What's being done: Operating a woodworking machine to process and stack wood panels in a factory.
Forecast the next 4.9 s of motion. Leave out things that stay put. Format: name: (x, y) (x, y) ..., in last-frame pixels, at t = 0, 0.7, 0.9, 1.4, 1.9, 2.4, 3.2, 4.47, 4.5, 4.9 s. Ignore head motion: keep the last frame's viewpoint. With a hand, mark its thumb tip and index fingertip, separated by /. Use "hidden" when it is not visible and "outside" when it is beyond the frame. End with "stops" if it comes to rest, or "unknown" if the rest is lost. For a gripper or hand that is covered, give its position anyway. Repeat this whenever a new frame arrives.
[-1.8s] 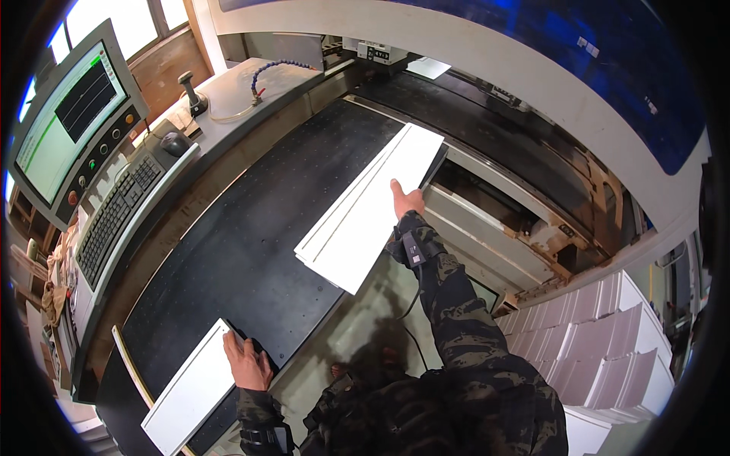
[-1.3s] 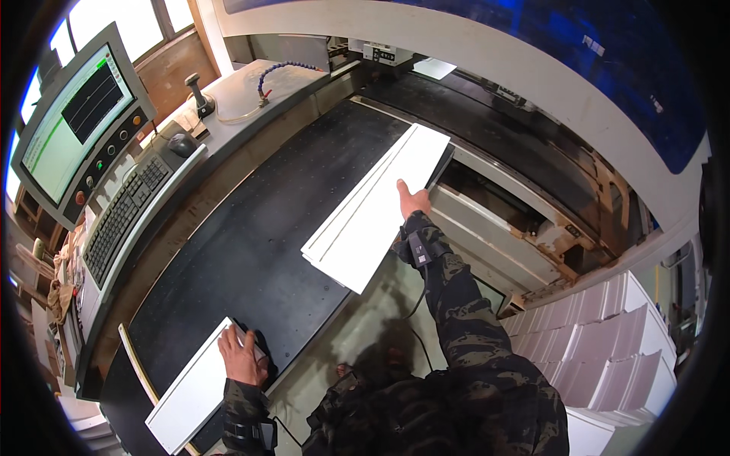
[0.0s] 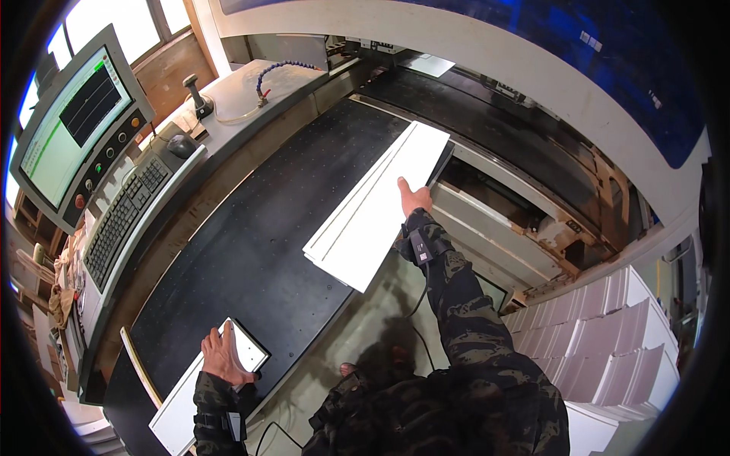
white grooved wood panel: (383, 211) (387, 210) (383, 213) (390, 204) (383, 205) (397, 212) (364, 154) (318, 127) stops
white grooved wood panel with drilled holes: hidden (357, 91) (357, 91) (300, 127) (292, 133) (225, 302) (216, 352) stops
left hand: (253, 378)/(226, 324) (247, 362)/(225, 315) (239, 302)/(225, 270) (277, 186)/(253, 168) (280, 173)/(256, 160) (195, 385)/(154, 339) (272, 249)/(268, 236) (343, 162)/(330, 153) stops
right hand: (400, 180)/(422, 191) (403, 180)/(421, 191) (409, 181)/(421, 191) (406, 182)/(408, 180) (404, 182)/(408, 181) (417, 179)/(416, 183) (398, 130)/(395, 133) (322, 126)/(328, 129) stops

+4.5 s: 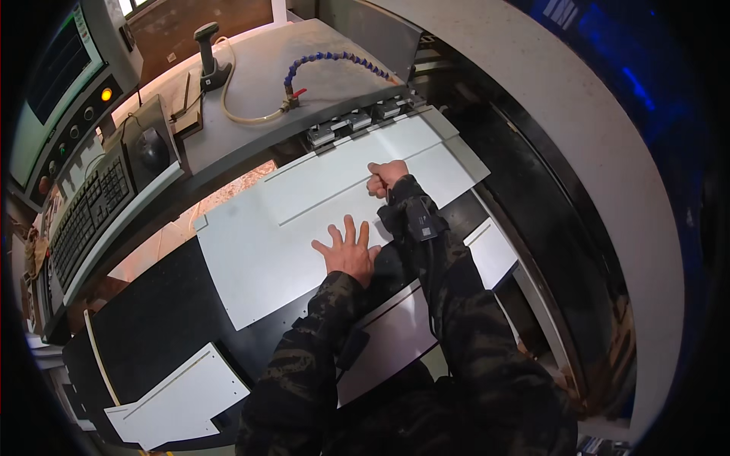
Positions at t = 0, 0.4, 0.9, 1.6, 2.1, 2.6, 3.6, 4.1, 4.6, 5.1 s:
white grooved wood panel: (359, 169) (352, 167) (342, 167) hidden hidden hidden hidden hidden hidden hidden
white grooved wood panel with drilled holes: (177, 397) (177, 397) (177, 397) (160, 385) (157, 388) (164, 398) (161, 406) stops
left hand: (373, 249)/(361, 225) (373, 248)/(360, 224) (379, 291)/(357, 272) (180, 451)/(163, 447) unknown
right hand: (365, 167)/(371, 178) (364, 164)/(371, 175) (376, 150)/(387, 160) (220, 361)/(238, 358) (192, 410)/(212, 413) (179, 419)/(183, 413) outside outside outside unknown

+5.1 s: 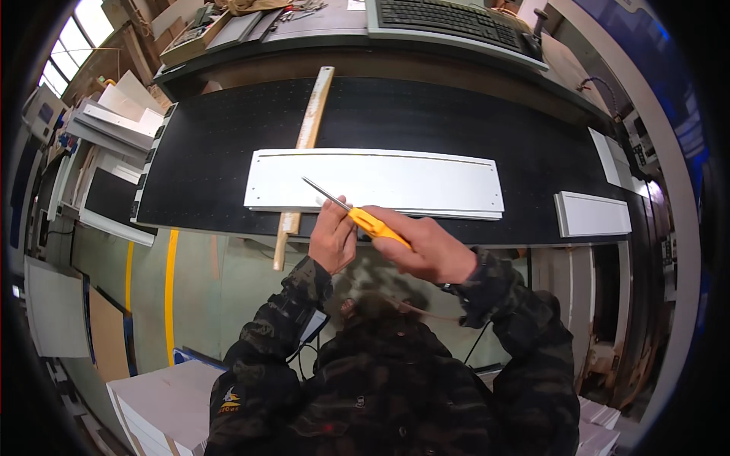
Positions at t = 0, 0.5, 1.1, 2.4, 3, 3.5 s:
yellow air blow gun: (365, 221) (262, 235) (360, 212) (268, 246) (294, 245) (294, 245)
left hand: (346, 227)/(350, 213) (325, 300)/(325, 298) (383, 313)/(391, 311) (391, 320)/(392, 301) (508, 291)/(514, 278) (557, 230)/(555, 224)
right hand: (379, 243)/(367, 214) (271, 249)/(273, 236) (379, 217)/(380, 195) (285, 251)/(291, 248) (598, 238)/(599, 245) (611, 223)/(607, 239)

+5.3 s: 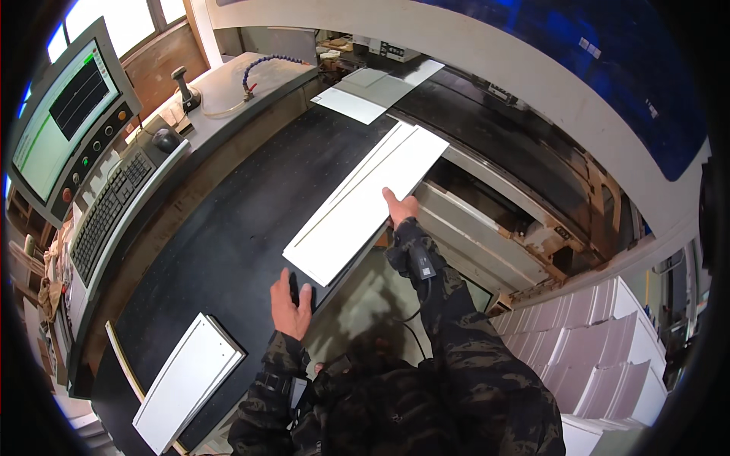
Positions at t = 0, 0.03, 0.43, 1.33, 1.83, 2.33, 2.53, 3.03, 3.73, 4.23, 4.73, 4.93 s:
left hand: (306, 289)/(289, 274) (310, 286)/(291, 269) (326, 279)/(306, 260) (334, 283)/(304, 255) (333, 283)/(304, 257) (332, 285)/(296, 258) (331, 293)/(293, 265) (318, 297)/(299, 280) (323, 299)/(305, 283) (337, 366)/(352, 348) (454, 428)/(464, 358) (478, 409)/(482, 343)
right hand: (389, 188)/(400, 201) (392, 188)/(404, 199) (413, 139)/(422, 133) (401, 125)/(411, 126) (425, 138)/(442, 134) (392, 183)/(409, 194) (391, 185)/(407, 199) (388, 187)/(413, 202) (387, 186)/(411, 203) (386, 186)/(412, 203) (384, 189)/(406, 201) (384, 180)/(408, 193)

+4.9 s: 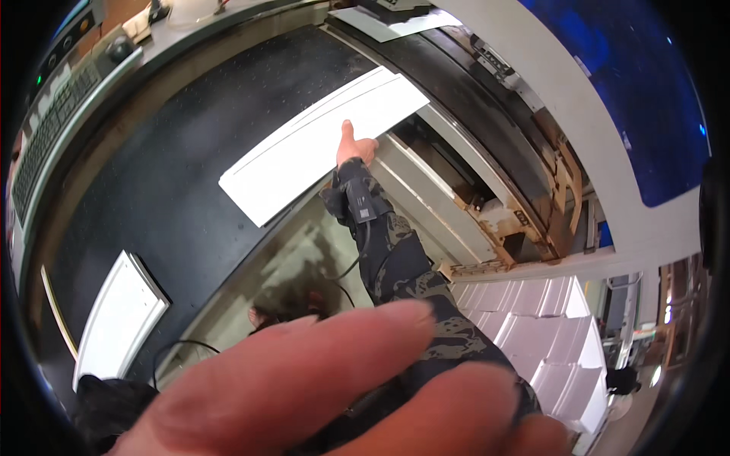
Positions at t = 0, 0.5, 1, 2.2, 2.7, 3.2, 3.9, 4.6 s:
white grooved wood panel: (325, 146) (346, 145) (340, 146) (347, 146) (338, 147) (342, 145) (338, 146) (334, 148)
left hand: (474, 424)/(505, 341) (508, 394)/(524, 314) (526, 384)/(538, 308) (529, 345)/(516, 269) (511, 339)/(486, 262) (537, 365)/(514, 306) (534, 378)/(503, 328) (396, 339)/(367, 285)

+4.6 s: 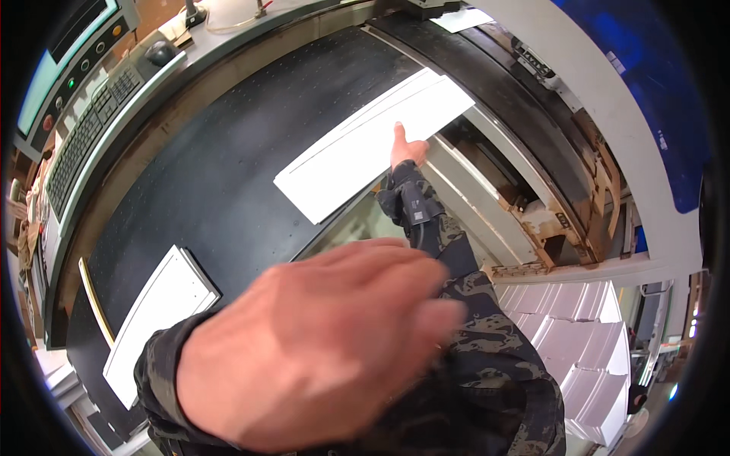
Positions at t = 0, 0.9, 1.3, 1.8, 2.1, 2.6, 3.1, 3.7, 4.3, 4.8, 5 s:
left hand: (464, 324)/(431, 279) (272, 230)/(274, 240) stops

